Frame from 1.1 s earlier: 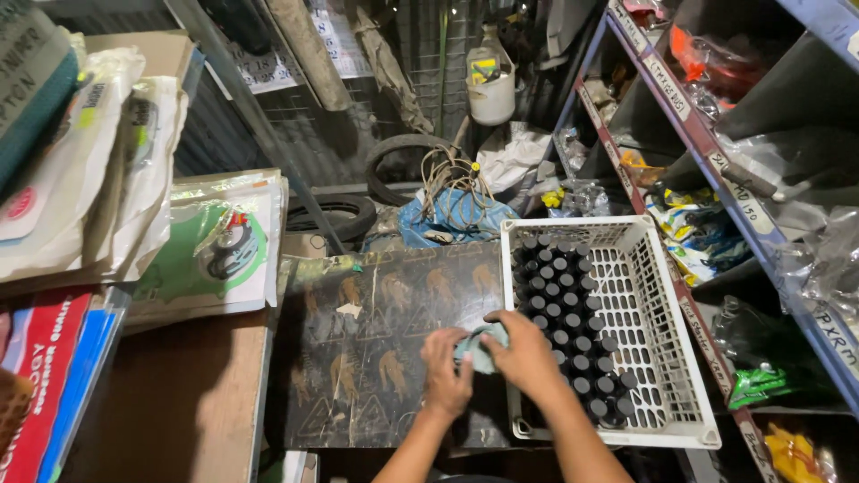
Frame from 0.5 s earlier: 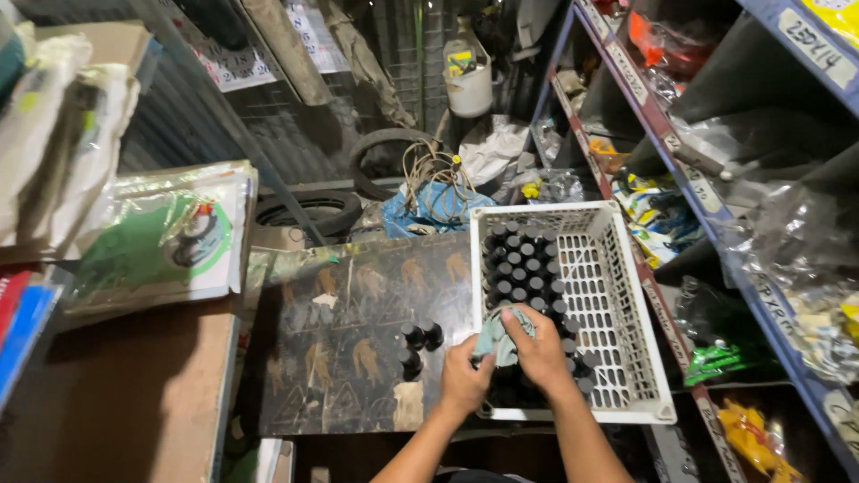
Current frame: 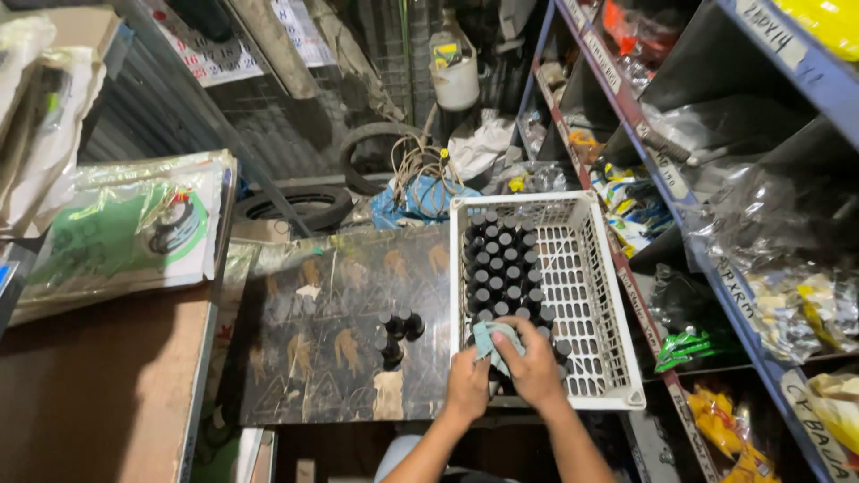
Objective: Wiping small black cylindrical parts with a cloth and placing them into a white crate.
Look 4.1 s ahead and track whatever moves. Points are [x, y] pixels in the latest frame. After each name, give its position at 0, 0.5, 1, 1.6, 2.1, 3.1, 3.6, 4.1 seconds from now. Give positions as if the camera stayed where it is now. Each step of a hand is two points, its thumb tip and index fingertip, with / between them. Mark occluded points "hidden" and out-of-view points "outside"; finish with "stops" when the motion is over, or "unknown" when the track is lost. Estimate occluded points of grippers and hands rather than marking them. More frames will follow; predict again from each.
teal wiping cloth: [494, 342] [483, 347] [480, 337] [489, 347] [436, 311] [470, 323] [519, 300] [492, 306]
small black cylindrical bottle: hidden hidden hidden [478, 368] [463, 326] [452, 329] [488, 307] hidden
left hand: [490, 354]/[494, 363] [480, 364]/[487, 371] [479, 359]/[484, 359] [467, 339]/[474, 360] [449, 319]/[461, 345] [464, 329]/[460, 341] [492, 300]/[483, 325] [483, 295]/[477, 321]
right hand: [497, 338]/[497, 326] [490, 336]/[484, 326] [483, 342]/[476, 341] [499, 323]/[507, 303] [489, 323]/[475, 328] [489, 286]/[469, 311] [556, 278]/[535, 276] [502, 295]/[483, 299]

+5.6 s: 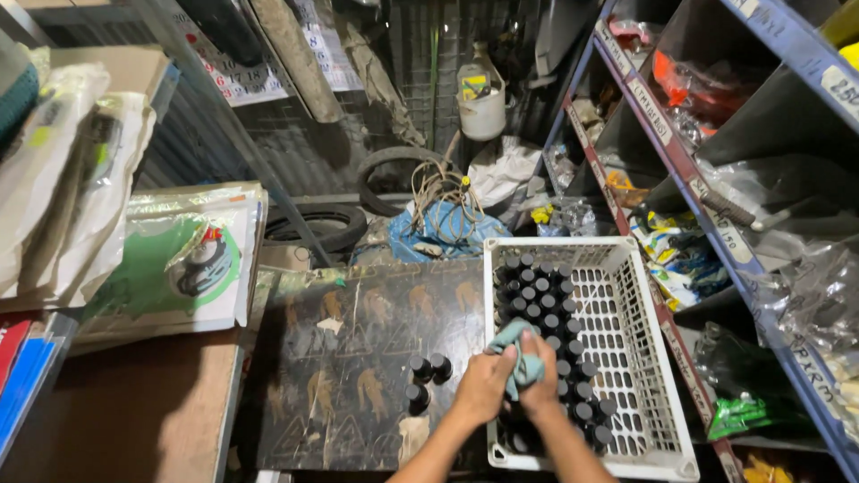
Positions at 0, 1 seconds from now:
teal wiping cloth: [519, 356] [517, 376]
left hand: [513, 351]/[506, 391] [483, 351]/[491, 391]
right hand: [526, 335]/[505, 345] [530, 354]/[507, 334]

